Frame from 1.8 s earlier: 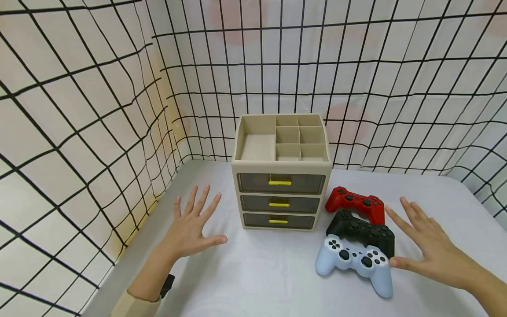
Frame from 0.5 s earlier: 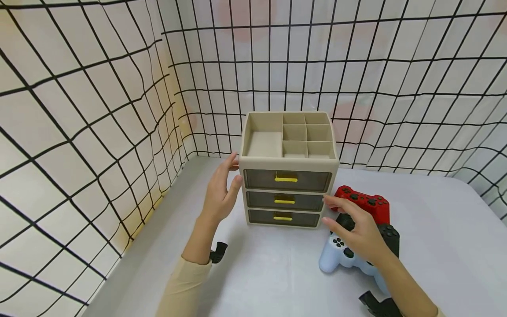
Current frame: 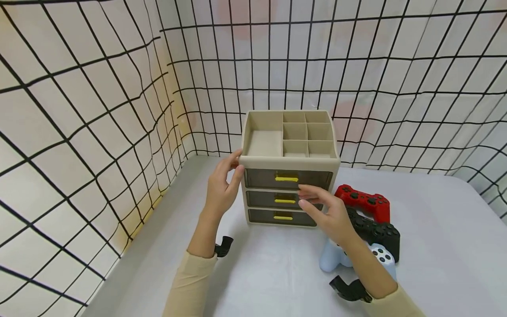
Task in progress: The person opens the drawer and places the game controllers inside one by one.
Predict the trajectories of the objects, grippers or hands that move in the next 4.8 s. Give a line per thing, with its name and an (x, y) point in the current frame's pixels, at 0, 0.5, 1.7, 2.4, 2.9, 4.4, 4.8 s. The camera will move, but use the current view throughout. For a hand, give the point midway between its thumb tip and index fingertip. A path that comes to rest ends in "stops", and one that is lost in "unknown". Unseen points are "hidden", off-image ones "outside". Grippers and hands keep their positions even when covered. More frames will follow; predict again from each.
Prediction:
translucent gray drawer with yellow handle: (288, 180) (288, 180) (288, 182) (289, 191) (290, 199) (291, 214) (291, 215)
right hand: (304, 195) (296, 187) (296, 184) (297, 198) (297, 208) (298, 231) (305, 236)

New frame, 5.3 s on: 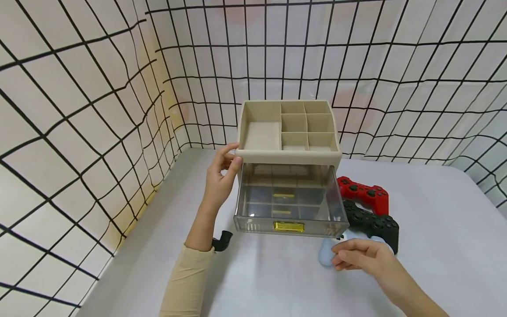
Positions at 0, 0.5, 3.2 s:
right hand: (341, 248) (385, 211) unknown

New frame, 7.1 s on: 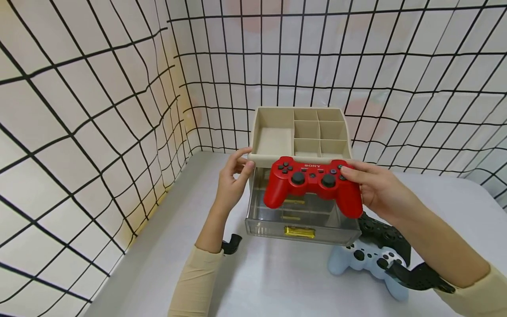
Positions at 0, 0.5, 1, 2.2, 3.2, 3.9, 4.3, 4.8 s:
red game controller: (313, 180) (298, 195) (298, 199) (296, 206) (294, 203) stops
right hand: (341, 166) (317, 176) (315, 182) (310, 188) (317, 192) (311, 248) (299, 246) (300, 235)

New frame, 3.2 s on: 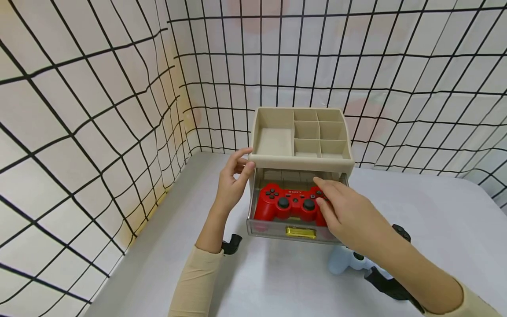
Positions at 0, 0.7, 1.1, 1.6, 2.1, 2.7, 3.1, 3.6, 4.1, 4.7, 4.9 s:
translucent gray drawer with yellow handle: (301, 226) (301, 226) (301, 226) (301, 225) (303, 220) (301, 210) (301, 203) (300, 196) (299, 190) (299, 184) (299, 183)
right hand: (317, 192) (312, 248) (299, 245) (300, 235) (301, 226) (299, 214) (299, 207) (298, 200) (297, 193) (297, 186) (297, 183)

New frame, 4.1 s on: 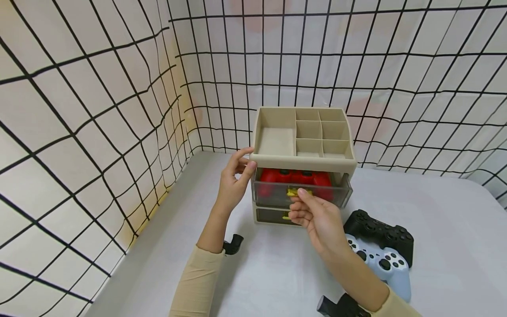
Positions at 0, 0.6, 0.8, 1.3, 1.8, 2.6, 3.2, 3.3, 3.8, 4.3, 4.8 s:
translucent gray drawer with yellow handle: (301, 190) (301, 185) (301, 183) stops
translucent gray drawer with yellow handle: hidden (284, 201) (284, 201) (284, 201) (284, 201) (284, 201) (291, 200) (291, 200) (293, 201) (295, 204) (297, 210)
right hand: (299, 193) (299, 187) (299, 183) (299, 179) (299, 178) (296, 192) (296, 203) (296, 203) (295, 201) (296, 206) (296, 216)

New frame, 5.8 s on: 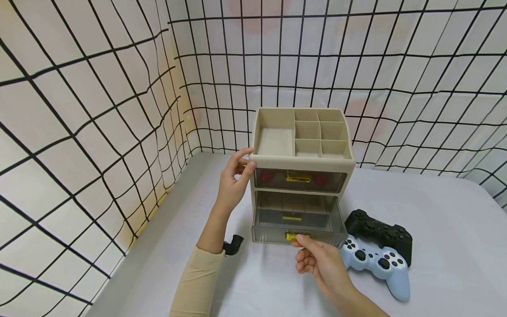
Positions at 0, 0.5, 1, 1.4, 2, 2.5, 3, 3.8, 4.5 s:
right hand: (298, 239) (299, 247) (299, 250) (298, 254) (305, 260) (339, 268) (384, 253) (427, 237) (419, 236)

